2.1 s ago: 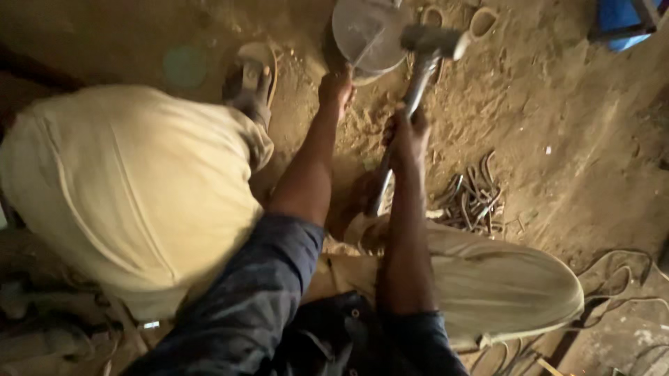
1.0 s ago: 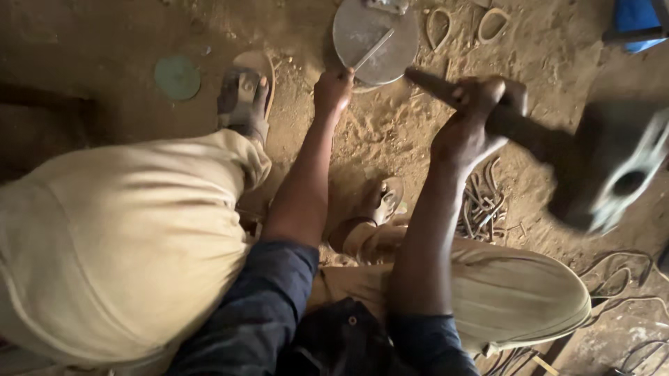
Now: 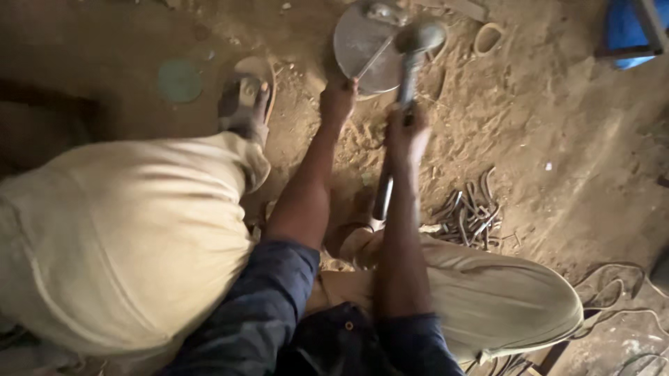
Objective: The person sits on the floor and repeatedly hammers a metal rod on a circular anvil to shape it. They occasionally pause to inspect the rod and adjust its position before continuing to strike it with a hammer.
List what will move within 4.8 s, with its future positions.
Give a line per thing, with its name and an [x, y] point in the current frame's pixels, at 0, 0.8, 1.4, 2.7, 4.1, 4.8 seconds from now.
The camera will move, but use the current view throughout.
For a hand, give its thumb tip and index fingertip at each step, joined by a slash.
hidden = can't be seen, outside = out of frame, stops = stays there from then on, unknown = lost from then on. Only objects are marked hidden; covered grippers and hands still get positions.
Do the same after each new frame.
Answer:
metal-handled hammer: [406, 92] [390, 96] [388, 100] [416, 78] [396, 98] [383, 94]
short square metal rod: [371, 63] [347, 50] [347, 58] [357, 66] [358, 71] [354, 79]
left hand: [354, 71]/[345, 80] [347, 74]/[343, 86] [345, 75]/[347, 86] [353, 104]/[348, 99] [352, 88]/[345, 94] [356, 95]/[350, 100]
right hand: [388, 100]/[393, 100] [383, 104]/[390, 101] [379, 108]/[378, 110] [410, 95]/[401, 101] [388, 102]/[381, 107] [375, 100]/[375, 112]

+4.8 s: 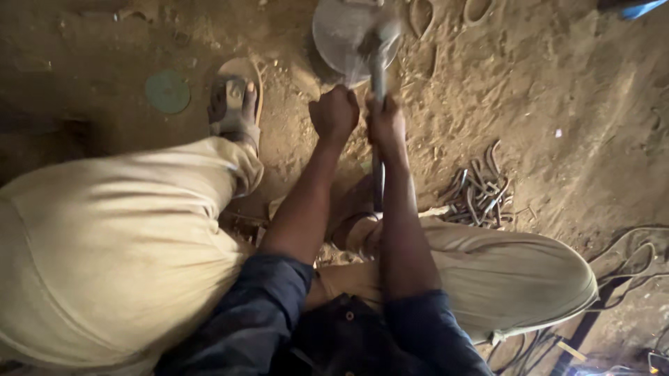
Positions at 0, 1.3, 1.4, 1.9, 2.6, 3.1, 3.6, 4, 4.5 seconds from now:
metal-handled hammer: [378, 89] [384, 101] [384, 100] [386, 106] [379, 114] [351, 143] [346, 156] [347, 161] [343, 143]
short square metal rod: [349, 75] [353, 86] [353, 85] [356, 86] [466, 50] [624, 75] outside outside [643, 126]
left hand: [352, 91]/[347, 97] [346, 86]/[357, 98] [345, 86]/[357, 96] [354, 82]/[360, 92] [470, 63]/[460, 54] [627, 161]/[564, 97] [643, 192]/[610, 148] outside/[655, 213] [575, 191]/[573, 155]
right hand: [370, 95]/[373, 108] [375, 106]/[376, 107] [376, 104]/[375, 109] [380, 102]/[378, 107] [371, 104]/[371, 116] [365, 90]/[364, 97] [351, 92]/[356, 94] [349, 90]/[352, 98] [356, 92]/[354, 105]

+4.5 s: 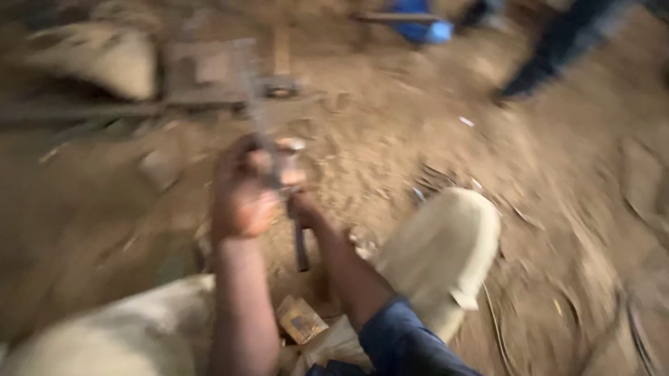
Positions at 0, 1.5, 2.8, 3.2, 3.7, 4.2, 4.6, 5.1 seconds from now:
metal-handled hammer: [297, 225] [320, 173] [329, 199] [348, 200] [349, 205] [339, 211] [349, 224] [324, 221]
short square metal rod: [261, 120] [234, 172] hidden [288, 218] [286, 217] [283, 219] [297, 207] [279, 194]
left hand: [253, 161]/[275, 144] [228, 172]/[234, 169] [288, 174]/[292, 174] [299, 208]/[305, 217] [296, 214]/[295, 216] [283, 214]/[292, 223] [296, 214]/[302, 224] [279, 202]/[286, 207]
right hand: [279, 190]/[285, 198] [301, 174]/[315, 164] [314, 200]/[316, 198] [335, 193]/[332, 210] [334, 200]/[333, 221] [330, 205]/[330, 227] [337, 215]/[338, 228] [313, 222]/[317, 225]

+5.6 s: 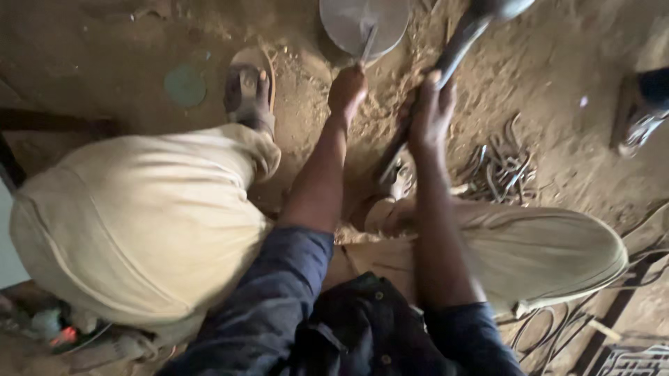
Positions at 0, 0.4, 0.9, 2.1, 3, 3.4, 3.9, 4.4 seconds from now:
metal-handled hammer: [444, 68] [403, 76] [397, 65] [407, 71] [460, 60] [443, 67] [402, 92] [398, 95]
short square metal rod: [367, 50] [372, 47] [369, 49] [370, 51] [368, 54] [369, 60] [367, 65] [362, 20]
left hand: [361, 61]/[361, 82] [364, 63]/[362, 76] [362, 62]/[360, 76] [368, 71]/[362, 79] [365, 68]/[359, 78] [362, 80]/[358, 86] [367, 82]/[364, 86] [368, 40]/[370, 26]
right hand: [434, 76]/[426, 73] [390, 83]/[388, 84] [388, 77]/[384, 85] [387, 95]/[392, 94] [428, 73]/[437, 67] [417, 78]/[415, 76] [389, 101]/[392, 103] [382, 103]/[388, 104]

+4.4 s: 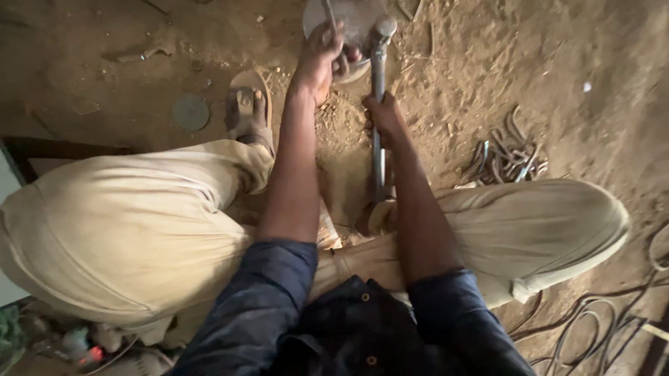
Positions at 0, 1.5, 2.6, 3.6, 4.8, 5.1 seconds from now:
metal-handled hammer: [378, 89] [360, 144] [407, 163] [394, 160] [389, 157] [399, 161]
short square metal rod: [331, 21] [541, 7] [548, 30] [567, 45] [546, 33] [534, 26]
left hand: [339, 39]/[341, 27] [545, 38]/[545, 5] [545, 112]/[528, 50] [531, 101]/[545, 45] [528, 58]/[542, 46] [519, 36]/[539, 33]
right hand: [364, 99]/[371, 99] [378, 66]/[368, 46] [508, 61]/[506, 54] [468, 72]/[469, 73] [466, 58]/[464, 84] [485, 47]/[474, 85]

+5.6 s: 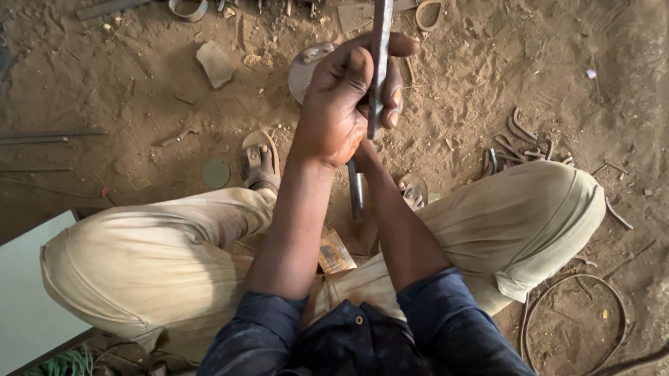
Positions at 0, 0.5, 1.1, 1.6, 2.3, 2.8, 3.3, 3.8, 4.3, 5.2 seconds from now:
metal-handled hammer: [355, 180] [350, 129] [358, 125] [358, 124] [357, 120] [358, 103] [352, 103] [358, 105] [405, 53] [375, 84]
short square metal rod: [379, 57] [330, 58] [289, 94] [321, 105] [322, 99] [322, 95] [324, 94] [335, 93] stops
left hand: [353, 53]/[405, 55] [307, 45]/[329, 46] [299, 94]/[291, 93] [319, 108]/[312, 103] [320, 113]/[321, 113] [320, 109]/[327, 118] [321, 108]/[328, 118] [330, 114]/[333, 126] [331, 118]/[339, 127] [326, 115]/[327, 123]
right hand: [351, 82]/[358, 75] [339, 124]/[342, 128] [346, 136]/[354, 136] [346, 135]/[353, 136] [346, 134]/[353, 130] [345, 109]/[348, 111] [339, 113]/[342, 113] [345, 109]/[355, 121] [359, 77]/[362, 80] [349, 101]/[347, 95]

